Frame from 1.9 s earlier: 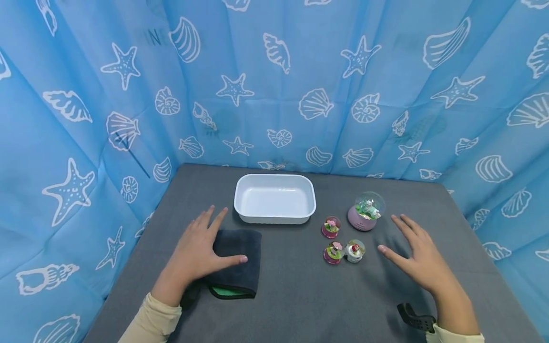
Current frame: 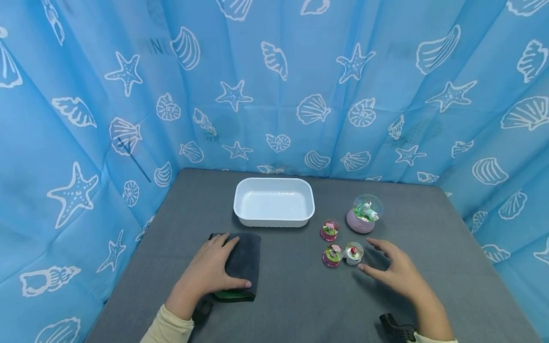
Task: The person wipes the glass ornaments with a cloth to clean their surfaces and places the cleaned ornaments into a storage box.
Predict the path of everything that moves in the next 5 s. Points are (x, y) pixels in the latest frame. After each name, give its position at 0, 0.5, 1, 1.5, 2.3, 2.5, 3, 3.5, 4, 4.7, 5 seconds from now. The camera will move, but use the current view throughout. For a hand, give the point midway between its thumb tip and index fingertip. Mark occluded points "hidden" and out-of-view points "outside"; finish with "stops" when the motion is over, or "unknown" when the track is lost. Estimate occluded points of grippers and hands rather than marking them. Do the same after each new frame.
dark gray and green cloth: (233, 268) (233, 268) (233, 268) (233, 268) (233, 268) (233, 268) (233, 268) (233, 267) (234, 264) (237, 260) (239, 257)

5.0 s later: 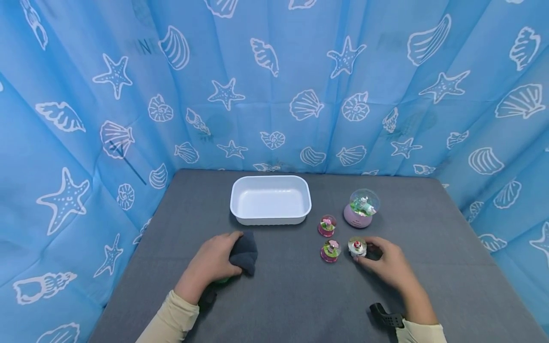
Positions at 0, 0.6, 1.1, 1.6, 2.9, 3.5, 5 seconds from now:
dark gray and green cloth: (237, 256) (243, 252) (254, 241) (263, 233) (277, 226) (280, 232) (285, 240)
small Santa snow globe with white base: (358, 248) (362, 243) (356, 239) (342, 236) (306, 228) (300, 224) (302, 226)
left hand: (248, 252) (253, 247) (265, 238) (273, 229) (296, 221) stops
right hand: (364, 250) (366, 246) (362, 243) (349, 241) (311, 232) (305, 227) (309, 228)

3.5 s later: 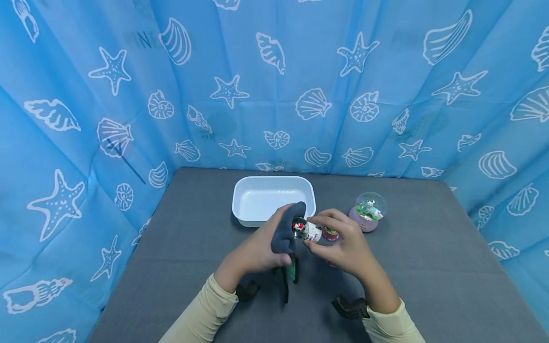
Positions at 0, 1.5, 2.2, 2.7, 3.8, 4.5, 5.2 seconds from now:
small Santa snow globe with white base: (306, 230) (308, 232) (302, 219) (297, 215) (297, 215) (295, 217) (293, 219)
left hand: (302, 226) (304, 224) (297, 208) (291, 216) (288, 217) stops
right hand: (312, 233) (315, 235) (314, 217) (308, 212) (315, 221) (314, 218) (311, 218)

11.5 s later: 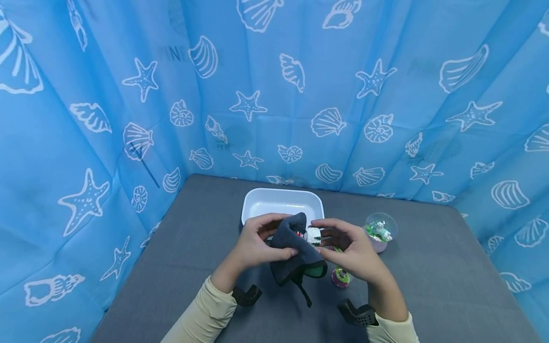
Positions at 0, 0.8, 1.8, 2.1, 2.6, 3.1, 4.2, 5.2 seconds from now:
small Santa snow globe with white base: (307, 235) (308, 234) (338, 228) (326, 233) (323, 234) (319, 238) (308, 237) (307, 237)
right hand: (321, 236) (322, 236) (336, 226) (329, 230) (329, 234) (327, 238) (322, 234) (327, 230)

